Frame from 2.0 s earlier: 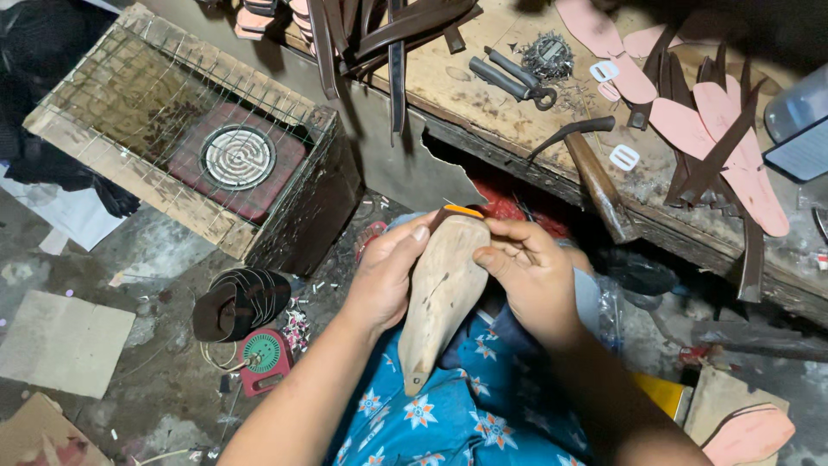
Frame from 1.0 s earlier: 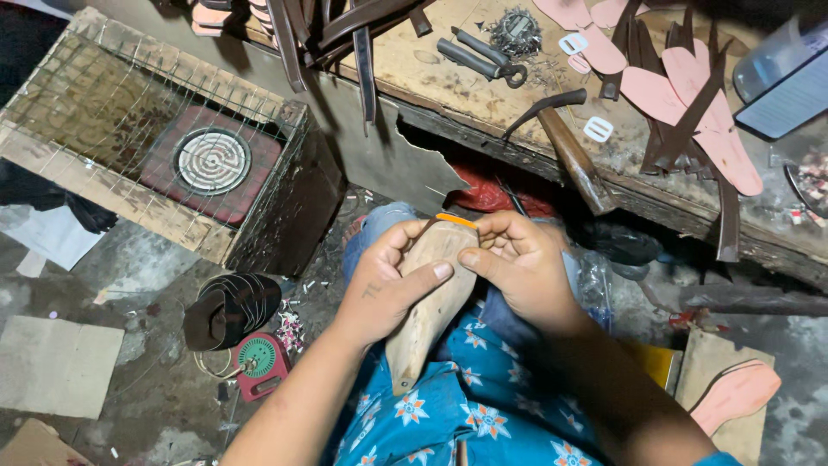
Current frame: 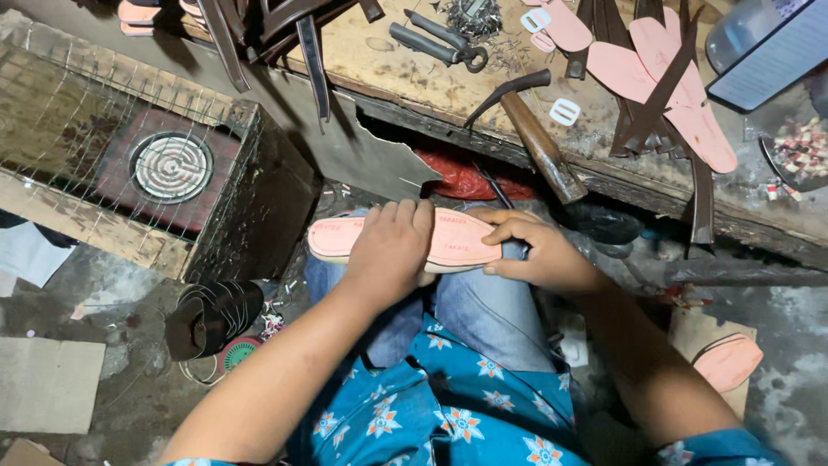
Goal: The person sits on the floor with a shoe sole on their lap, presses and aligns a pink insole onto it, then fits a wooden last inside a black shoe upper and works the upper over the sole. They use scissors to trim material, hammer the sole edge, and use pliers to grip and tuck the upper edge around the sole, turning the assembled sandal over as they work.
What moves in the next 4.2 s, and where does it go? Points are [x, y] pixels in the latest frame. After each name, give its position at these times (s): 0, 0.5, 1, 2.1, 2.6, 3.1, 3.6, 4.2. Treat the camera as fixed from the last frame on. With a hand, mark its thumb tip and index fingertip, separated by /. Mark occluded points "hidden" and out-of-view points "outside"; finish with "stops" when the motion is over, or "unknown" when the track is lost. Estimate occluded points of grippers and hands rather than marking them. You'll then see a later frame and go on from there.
wooden shoe last with pink insole: [404, 242] [412, 246] [421, 242] stops
left hand: [427, 272]/[426, 205] [466, 285]/[472, 241] [471, 278]/[476, 235] stops
right hand: [490, 274]/[486, 244] [493, 277]/[493, 253] [533, 113]/[537, 107] [515, 56]/[515, 50] [543, 34]/[549, 27] [529, 65]/[531, 57] [514, 45]/[519, 41] [528, 174]/[522, 169]

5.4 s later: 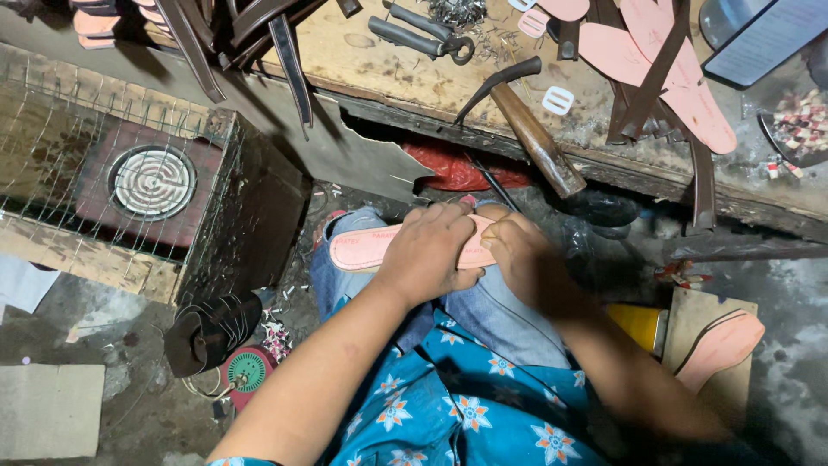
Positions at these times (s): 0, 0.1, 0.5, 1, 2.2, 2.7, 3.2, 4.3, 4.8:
wooden shoe last with pink insole: [420, 247] [421, 245] [422, 247] [422, 247] [422, 245] [421, 245] [421, 233] [333, 288] [341, 299]
wooden-handled cobbler's hammer: [528, 129] [528, 129] [528, 129] [526, 128] [578, 294] [537, 276] [558, 134] [553, 123] [553, 123]
left hand: [474, 278]/[471, 230] [475, 277]/[470, 232] [475, 278]/[471, 231] [475, 281]/[468, 234] [474, 280]/[467, 234] [474, 279]/[463, 230] [465, 253]/[473, 224] [304, 277]/[309, 247] [320, 293]/[324, 247]
right hand: [492, 244]/[491, 237] [492, 241]/[490, 236] [490, 248]/[489, 240] [528, 187]/[550, 147] [566, 310]/[571, 289] [535, 303]/[551, 283] [564, 180]/[589, 143] outside outside

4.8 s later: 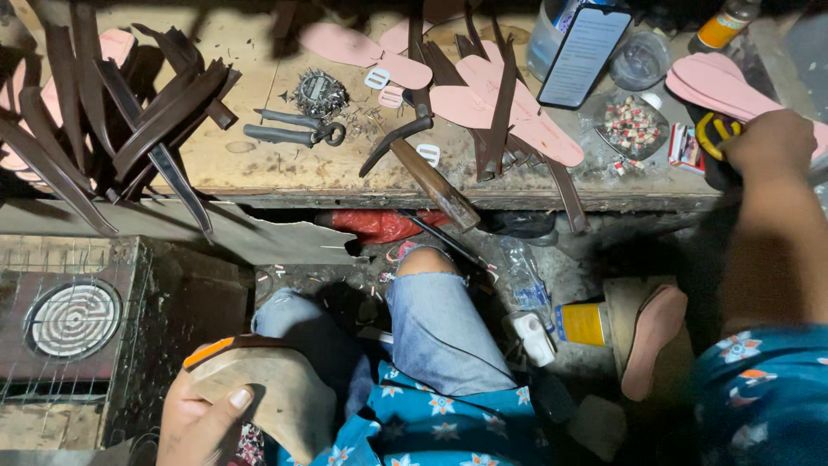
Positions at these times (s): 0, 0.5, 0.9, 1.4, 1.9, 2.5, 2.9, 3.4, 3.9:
wooden shoe last with pink insole: [269, 391] [279, 377] [291, 384] [295, 422] [295, 433] [306, 433] [311, 440] [304, 444] [316, 449]
yellow-handled scissors: [714, 129] [748, 140] [516, 282] [311, 393] [322, 396] [332, 397] [338, 391] [319, 392] [347, 390]
left hand: [244, 393]/[244, 344] [252, 363]/[253, 327] [285, 331]/[290, 291] [307, 368]/[319, 338] [306, 387]/[322, 353] [328, 393]/[341, 361] [344, 403]/[356, 367] [336, 410]/[348, 370] [355, 420]/[368, 376]
right hand: [717, 138]/[762, 126] [763, 131]/[801, 123] [531, 325]/[529, 293] [402, 373]/[383, 309] [406, 374]/[408, 343] [413, 376]/[409, 360] [423, 379]/[417, 357] [416, 376]/[405, 326] [443, 370]/[432, 360]

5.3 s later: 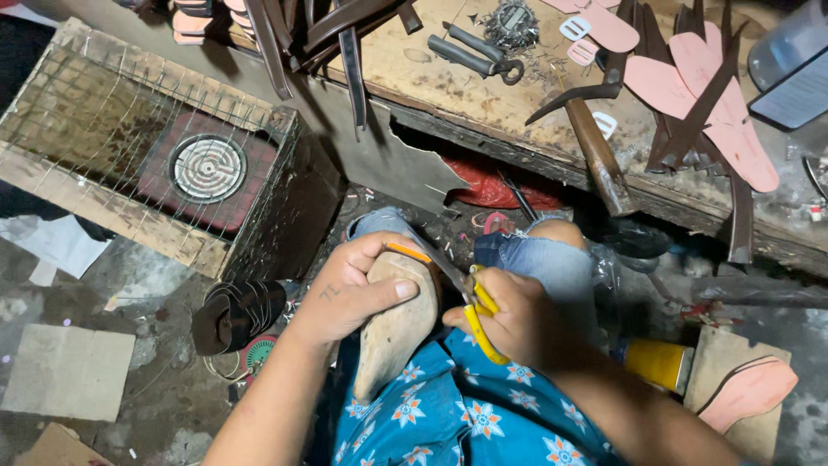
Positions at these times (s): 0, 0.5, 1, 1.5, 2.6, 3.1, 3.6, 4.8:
wooden shoe last with pink insole: [395, 320] [368, 299] [419, 298] [424, 262] [183, 248] [190, 214] [195, 215] [192, 162]
yellow-handled scissors: [467, 290] [717, 93] [720, 130] stops
left hand: [411, 288]/[419, 259] [350, 294]/[375, 246] [423, 315]/[420, 249] [358, 350]/[376, 304] [168, 287]/[179, 279] [174, 243]/[188, 237] [177, 248]/[189, 244] [188, 196]/[183, 194]
right hand: [453, 319]/[476, 292] [701, 125]/[736, 121] [516, 234]/[506, 197] [481, 191]/[478, 194] [556, 228]/[569, 221] [559, 234]/[572, 227] [559, 234]/[572, 226] [565, 241]/[579, 234]

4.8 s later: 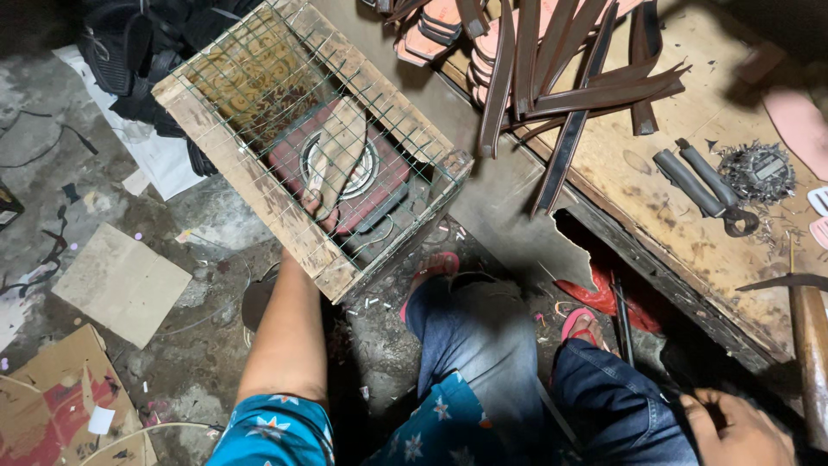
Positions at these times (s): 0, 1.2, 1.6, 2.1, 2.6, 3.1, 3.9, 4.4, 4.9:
wooden shoe last with pink insole: [335, 158] [322, 204] [321, 204] [336, 165] [201, 310] [478, 337] [604, 461] outside outside
left hand: [319, 189]/[311, 182] [295, 230]/[305, 226] [297, 230]/[308, 227] [321, 190]/[312, 185] [175, 369]/[190, 337] [367, 366]/[403, 321] [487, 422]/[505, 374] [508, 427]/[523, 380] outside
right hand: [687, 402]/[704, 400] [687, 397]/[700, 390] [690, 399]/[702, 392] [686, 400]/[700, 392] [701, 422]/[724, 397] outside outside outside outside

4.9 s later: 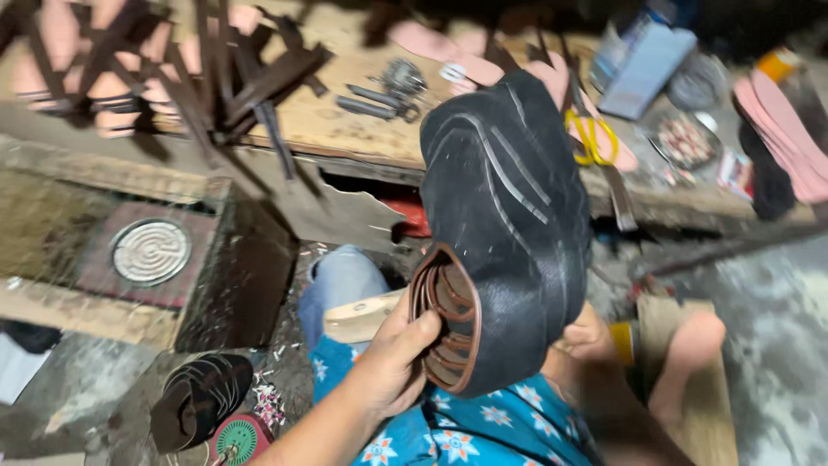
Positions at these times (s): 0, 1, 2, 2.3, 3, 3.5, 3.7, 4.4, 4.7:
stack of black shoe uppers with brown lining: [502, 233] [469, 256] [482, 291] [471, 291] [524, 307] [501, 298] [504, 290] [512, 224] [511, 225]
left hand: [429, 314]/[448, 266] [416, 336]/[376, 271] [420, 282]/[433, 259] [419, 270]/[443, 273] [415, 296]/[448, 260] [440, 249]/[448, 256] [425, 247]/[439, 240] [463, 314]/[429, 246] [463, 321]/[429, 245]
right hand: [550, 345]/[527, 285] [504, 321]/[482, 280] [526, 297]/[505, 271] [530, 312]/[512, 261] [544, 277]/[511, 257] [549, 288]/[519, 277] [555, 276]/[530, 264] [560, 263]/[544, 210] [551, 270]/[537, 216]

